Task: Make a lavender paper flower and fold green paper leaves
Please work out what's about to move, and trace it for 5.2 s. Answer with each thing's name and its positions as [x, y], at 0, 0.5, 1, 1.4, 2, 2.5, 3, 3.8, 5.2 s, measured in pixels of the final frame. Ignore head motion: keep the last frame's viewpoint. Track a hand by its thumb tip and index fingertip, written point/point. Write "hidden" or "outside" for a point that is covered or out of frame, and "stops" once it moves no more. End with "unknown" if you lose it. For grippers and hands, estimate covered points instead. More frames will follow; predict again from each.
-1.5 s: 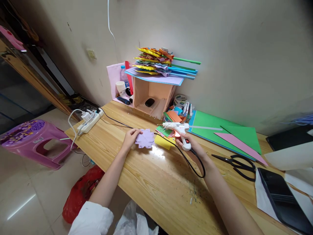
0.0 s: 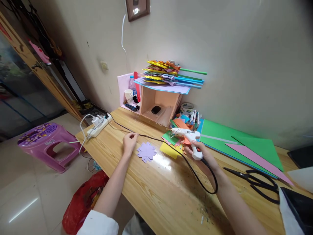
white hot glue gun: [190, 136] [186, 138] [193, 150] [201, 162] [217, 160] [186, 154] [185, 155] [186, 154] [188, 154]
lavender paper flower: [146, 152] [146, 152] [146, 152] [148, 155] [165, 138] [162, 138] [165, 139] stops
left hand: [137, 135]/[138, 135] [146, 135]/[148, 135] [145, 135]/[145, 129] [150, 156]/[144, 148] [166, 139]/[166, 136] [163, 136]/[162, 136] [165, 137]/[163, 137] stops

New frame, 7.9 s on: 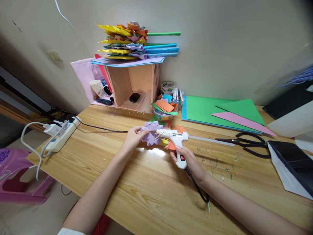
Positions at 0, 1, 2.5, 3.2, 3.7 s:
lavender paper flower: [152, 133] [150, 131] [151, 138] stops
right hand: [176, 145]/[165, 149] [175, 146]/[168, 153] [181, 143]/[175, 154] [179, 144]/[173, 156] [180, 142]/[178, 156]

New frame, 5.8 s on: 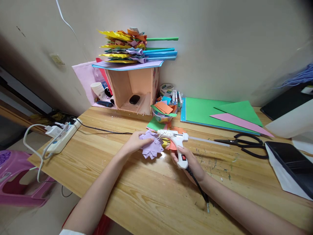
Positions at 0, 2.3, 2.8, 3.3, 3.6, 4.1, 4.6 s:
white hot glue gun: hidden [169, 116] [121, 127] [118, 122] stops
lavender paper flower: [152, 145] [130, 154] [107, 164] [159, 147] [224, 161] [219, 155] [216, 163]
left hand: [155, 140]/[154, 140] [128, 147]/[131, 148] [103, 162]/[111, 157] [160, 148]/[160, 144] [220, 161]/[231, 164] [199, 145]/[200, 144] [214, 159]/[203, 163]

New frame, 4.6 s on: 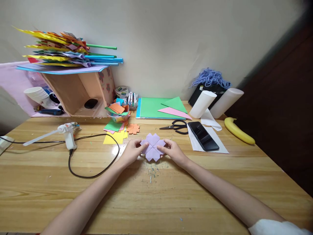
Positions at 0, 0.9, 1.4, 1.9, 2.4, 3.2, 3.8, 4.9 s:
left hand: [150, 144]/[146, 149] [145, 140]/[146, 145] [143, 139]/[145, 142] [139, 140]/[139, 138] [146, 142]/[147, 147] [153, 149]/[150, 147] [152, 148]/[151, 140] [134, 133]/[135, 137]

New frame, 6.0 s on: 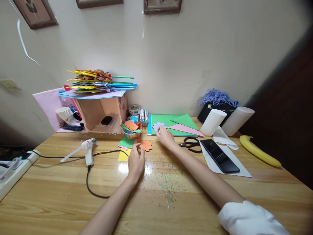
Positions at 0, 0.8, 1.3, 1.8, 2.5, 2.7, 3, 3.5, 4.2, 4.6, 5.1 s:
creased green paper square: [183, 121] [186, 121] [182, 118] [169, 151] [179, 147] [180, 139] [179, 146] [172, 176] [170, 159] [171, 160] [170, 163]
folded green paper sheets: hidden hidden hidden hidden [177, 154] [177, 148] [178, 145] stops
left hand: [142, 148]/[141, 145] [143, 148]/[141, 143] [149, 150]/[148, 147] [157, 153]/[159, 159] [157, 154]/[159, 154] [159, 156]/[160, 155] [156, 152]/[162, 155] [167, 166]/[170, 166] [163, 164]/[167, 156] [169, 163]/[166, 157] [170, 167]/[166, 160]
right hand: [155, 133]/[157, 131] [173, 121]/[174, 120] [188, 122]/[189, 120] [185, 164]/[178, 161] [192, 153]/[190, 156] [193, 149]/[194, 153] [193, 159]/[189, 162] [182, 183]/[177, 184] [182, 161]/[179, 162] [182, 162]/[184, 166] [182, 161]/[188, 162]

